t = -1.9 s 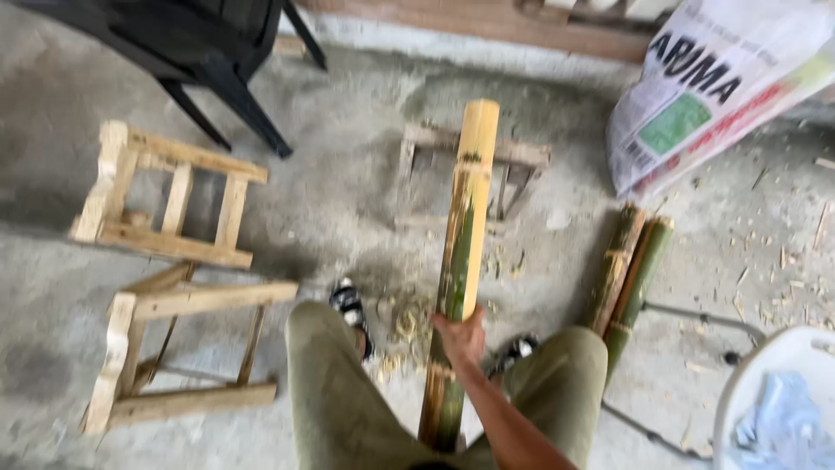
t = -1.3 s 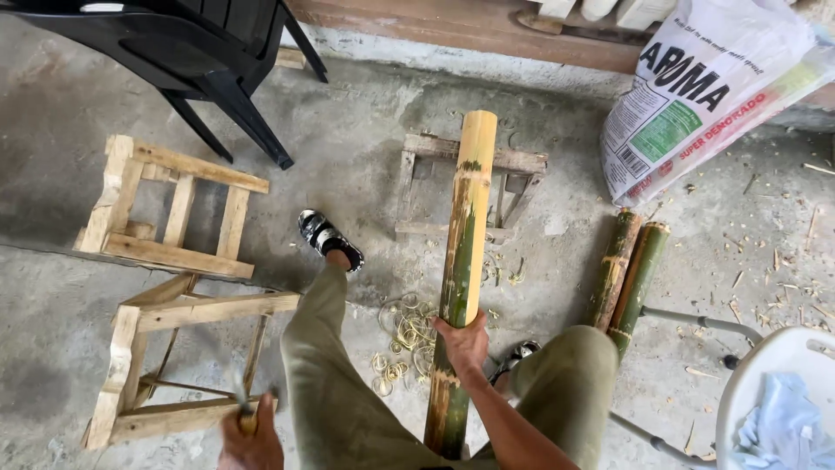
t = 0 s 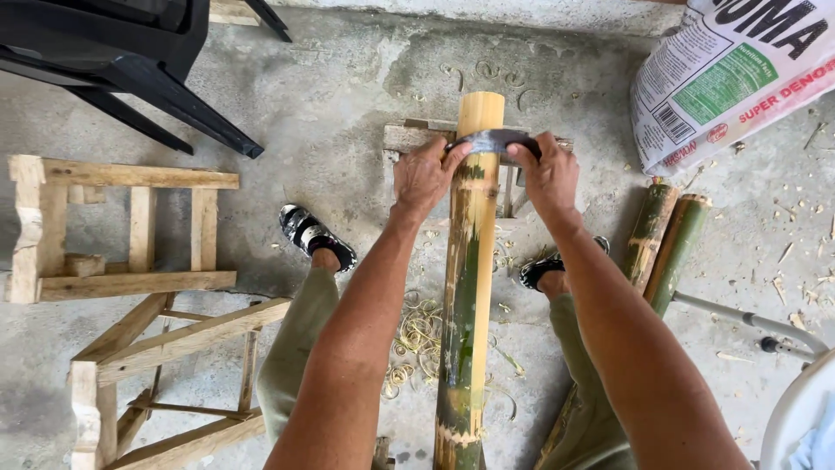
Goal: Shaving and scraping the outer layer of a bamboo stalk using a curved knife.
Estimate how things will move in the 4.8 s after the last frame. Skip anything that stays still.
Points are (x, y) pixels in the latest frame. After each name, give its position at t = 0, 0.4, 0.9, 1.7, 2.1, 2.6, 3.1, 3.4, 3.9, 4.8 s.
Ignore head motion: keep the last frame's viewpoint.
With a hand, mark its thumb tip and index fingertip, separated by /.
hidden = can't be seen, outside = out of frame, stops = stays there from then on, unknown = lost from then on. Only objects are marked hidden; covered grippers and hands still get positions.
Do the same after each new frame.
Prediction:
curved knife: (485, 140) (481, 196) (470, 342) (485, 124) (480, 163) (465, 336) (472, 229) (479, 122) (484, 165) (471, 256)
left hand: (468, 152)/(444, 164) (462, 205)/(437, 218) (447, 350)/(428, 361) (467, 136)/(449, 136) (463, 169)/(448, 166) (447, 350)/(432, 337) (452, 236)/(433, 243) (466, 131)/(448, 132) (468, 184)/(447, 182) (448, 267)/(436, 268)
right hand: (510, 149)/(529, 155) (499, 207)/(523, 209) (499, 350)/(514, 361) (503, 138)/(523, 144) (505, 168)/(522, 171) (495, 348)/(514, 358) (495, 234)/(506, 239) (494, 136)/(515, 139) (498, 185)/(516, 187) (496, 261)/(500, 261)

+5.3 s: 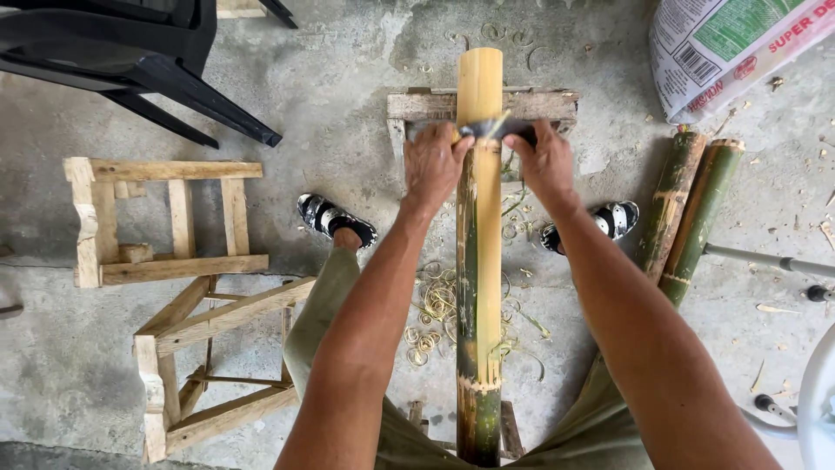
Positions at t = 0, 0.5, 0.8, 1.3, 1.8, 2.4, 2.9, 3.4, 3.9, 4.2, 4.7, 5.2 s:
curved knife: (488, 128) (486, 275) (478, 396) (485, 133) (486, 167) (472, 385) (479, 139) (480, 156) (478, 288) (471, 350) (472, 92) (478, 149)
left hand: (473, 137)/(455, 138) (470, 289)/(452, 281) (464, 396)/(447, 385) (467, 145)/(452, 144) (468, 176)/(451, 174) (455, 388)/(442, 373) (461, 150)/(448, 153) (464, 165)/(449, 163) (459, 302)/(446, 288) (450, 355)/(443, 344) (454, 106)/(441, 108) (461, 159)/(448, 160)
right hand: (506, 137)/(526, 139) (509, 282)/(527, 285) (519, 393)/(529, 393) (513, 134)/(527, 138) (509, 170)/(529, 171) (502, 392)/(527, 399) (507, 141)/(524, 144) (507, 158)/(529, 163) (509, 300)/(530, 309) (502, 362)/(524, 372) (498, 99)/(520, 102) (503, 153)/(522, 158)

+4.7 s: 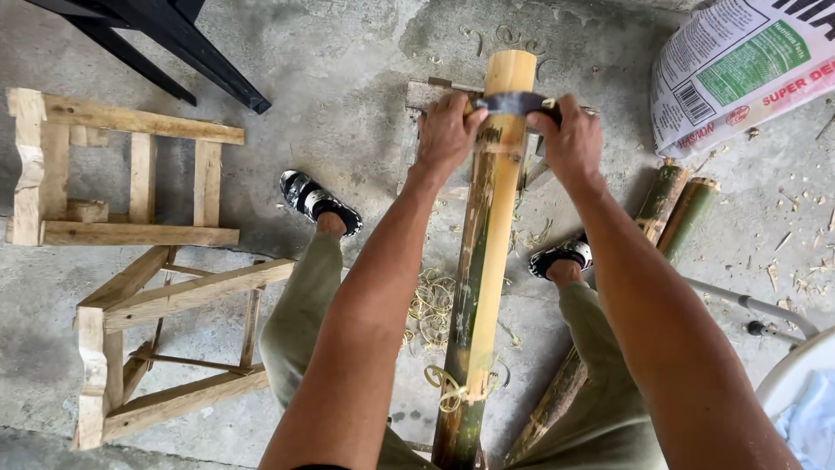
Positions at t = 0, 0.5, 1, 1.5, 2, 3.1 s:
curved knife: (506, 103) (502, 162) (480, 311) (478, 258) (505, 110) (453, 432)
left hand: (486, 114)/(469, 113) (482, 170)/(465, 168) (457, 314)/(448, 306) (455, 261)/(443, 261) (484, 117)/(465, 116) (427, 435)/(409, 432)
right hand: (533, 115)/(552, 122) (528, 172)/(545, 180) (511, 328)/(526, 341) (510, 270)/(522, 279) (529, 121)/(554, 129) (471, 451)/(492, 455)

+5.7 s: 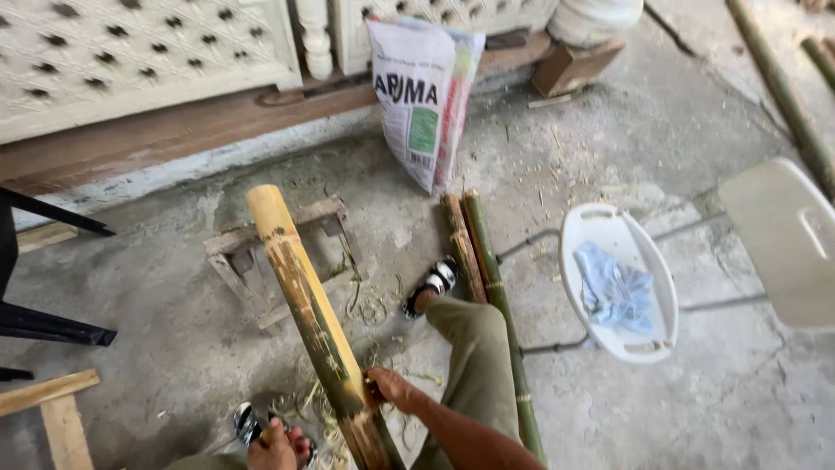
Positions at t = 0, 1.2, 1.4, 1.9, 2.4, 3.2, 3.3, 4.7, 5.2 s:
curved knife: (275, 418) (303, 339) (342, 357) (349, 322) (297, 226) (310, 241) (314, 252) (298, 223) (340, 299)
partly shaved bamboo stalk: (325, 337) (343, 329) stops
left hand: (277, 421)/(285, 433) (290, 385)/(281, 403) (328, 389)/(318, 406) (336, 337)/(325, 352) (285, 230)/(272, 246) (296, 246)/(280, 254) (299, 258)/(285, 267) (289, 227)/(275, 236) (328, 309)/(315, 321)
right hand: (368, 370)/(359, 379) (428, 283)/(426, 277) (370, 325)/(369, 315) (370, 323)/(383, 316) (312, 228)/(324, 229) (324, 248)/(344, 248) (328, 254)/(348, 256) (312, 224)/(330, 226) (355, 299)/(372, 299)

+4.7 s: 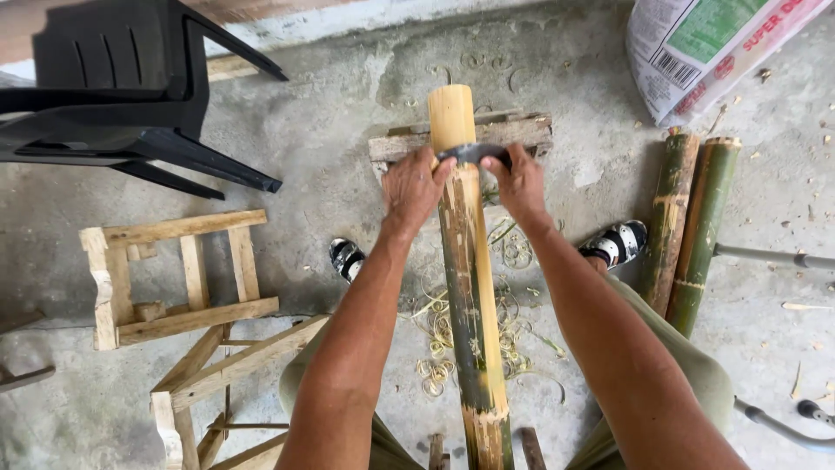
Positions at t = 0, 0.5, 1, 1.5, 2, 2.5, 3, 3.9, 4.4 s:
curved knife: (466, 153) (485, 273) (485, 344) (461, 118) (473, 199) (487, 390) (463, 178) (468, 288) (470, 359)
left hand: (454, 160)/(433, 163) (469, 286)/(448, 289) (469, 357)/(448, 363) (445, 126)/(427, 134) (458, 208)/(438, 215) (472, 404)/(452, 404) (449, 183)/(432, 195) (454, 296)/(437, 298) (450, 367)/(436, 369)
right hand: (482, 160)/(501, 162) (501, 280)/(519, 281) (509, 356)/(529, 356) (479, 125)/(497, 124) (493, 206)/(512, 209) (517, 396)/(526, 397) (481, 180)/(498, 183) (484, 297)/(512, 297) (491, 369)/(507, 370)

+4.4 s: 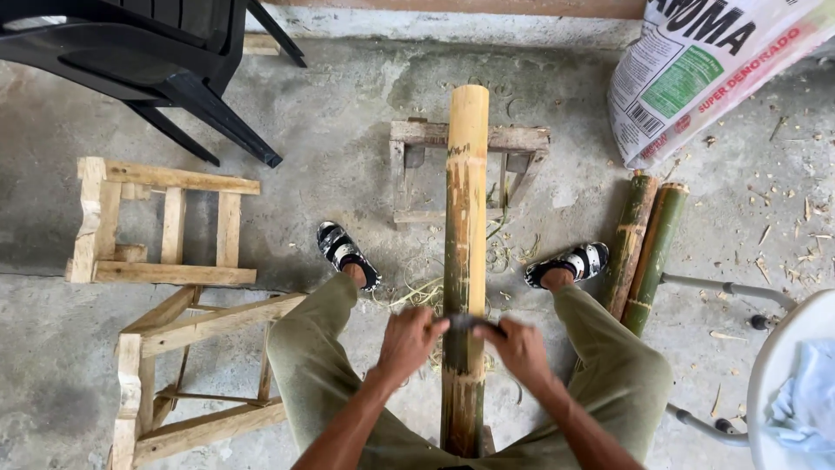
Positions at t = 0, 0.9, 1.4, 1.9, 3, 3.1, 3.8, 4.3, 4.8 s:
curved knife: (463, 322) (474, 166) (470, 321) (466, 227) (469, 279) (467, 335) (470, 136) (470, 172) (463, 362)
left hand: (446, 325)/(430, 329) (461, 172)/(444, 178) (453, 322)/(440, 321) (449, 229)/(435, 238) (453, 280)/(440, 278) (448, 339)/(436, 331) (461, 140)/(446, 154) (456, 174)/(443, 174) (446, 363)/(433, 360)
right hand: (482, 333)/(495, 340) (488, 172)/(506, 177) (488, 328)/(504, 340) (484, 232)/(500, 240) (488, 287)/(503, 294) (480, 349)/(501, 341) (488, 137)/(507, 145) (481, 182)/(505, 186) (480, 371)/(502, 382)

